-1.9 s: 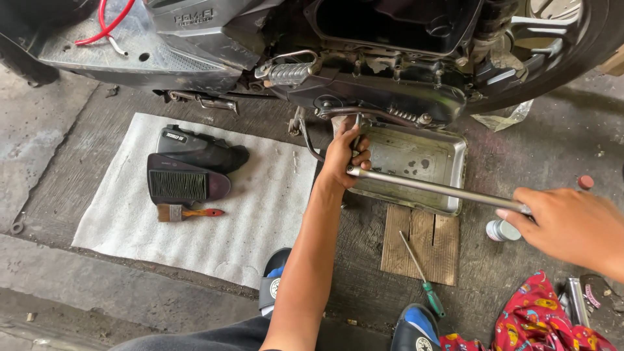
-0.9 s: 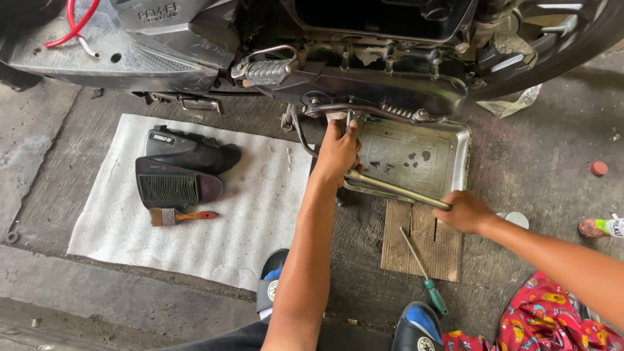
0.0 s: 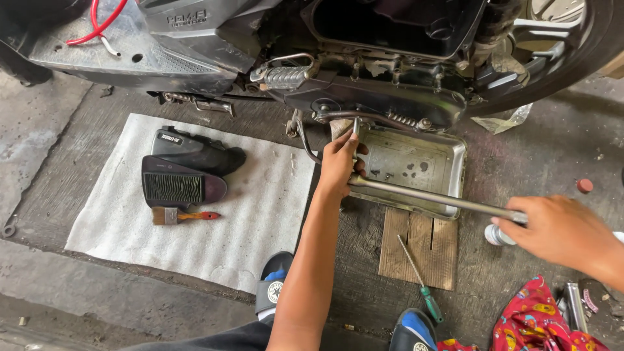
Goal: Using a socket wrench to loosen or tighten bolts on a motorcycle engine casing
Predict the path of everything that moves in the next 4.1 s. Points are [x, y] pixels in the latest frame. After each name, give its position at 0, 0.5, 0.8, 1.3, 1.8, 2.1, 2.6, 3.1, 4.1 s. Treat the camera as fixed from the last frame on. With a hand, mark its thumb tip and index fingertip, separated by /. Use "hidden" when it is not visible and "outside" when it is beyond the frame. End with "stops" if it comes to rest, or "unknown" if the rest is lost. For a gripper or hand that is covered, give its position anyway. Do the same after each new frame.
long chrome socket wrench: [434, 197] [448, 184] [453, 183] [453, 181] [439, 188] [428, 192] [418, 195] [411, 196] [436, 183]
left hand: [353, 137]/[360, 128] [348, 133]/[365, 124] [353, 135]/[360, 123] [356, 135]/[358, 123] [361, 136]/[358, 123] [359, 135]/[353, 126] [357, 135]/[350, 126] [361, 133]/[352, 124] [352, 131]/[358, 114]
right hand: [505, 223]/[519, 230] [533, 201]/[540, 195] [537, 202]/[543, 197] [525, 197]/[537, 192] [498, 209]/[511, 208] [484, 216]/[495, 214] [465, 218]/[476, 219] [447, 223]/[459, 223] [518, 197]/[544, 204]

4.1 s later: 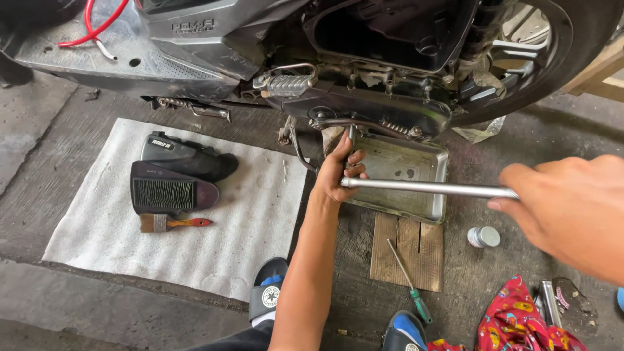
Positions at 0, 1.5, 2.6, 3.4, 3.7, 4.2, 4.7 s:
long chrome socket wrench: [429, 187] [416, 196] [385, 210] [424, 194] [426, 192] [412, 192] [396, 199]
left hand: [347, 139]/[352, 123] [346, 136]/[349, 124] [350, 137]/[345, 123] [341, 132]/[346, 133] [345, 131]/[342, 136] [342, 145]/[348, 124] [344, 133]/[357, 126]
right hand: [505, 198]/[529, 204] [498, 220]/[512, 220] [415, 251]/[418, 249] [487, 209]/[501, 205] [490, 209]/[502, 207] [464, 216]/[470, 217] [433, 226]/[450, 240]

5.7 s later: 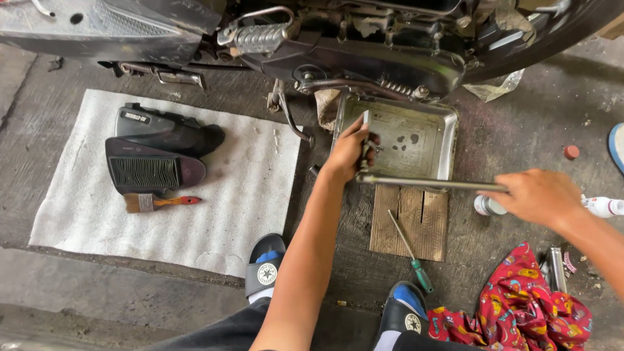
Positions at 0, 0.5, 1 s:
long chrome socket wrench: [431, 183] [452, 164] [452, 159]
left hand: [365, 127]/[364, 111] [372, 112]/[374, 107] [371, 104]/[372, 103]
right hand: [484, 193]/[513, 200] [513, 174]/[549, 179] [514, 168]/[550, 179]

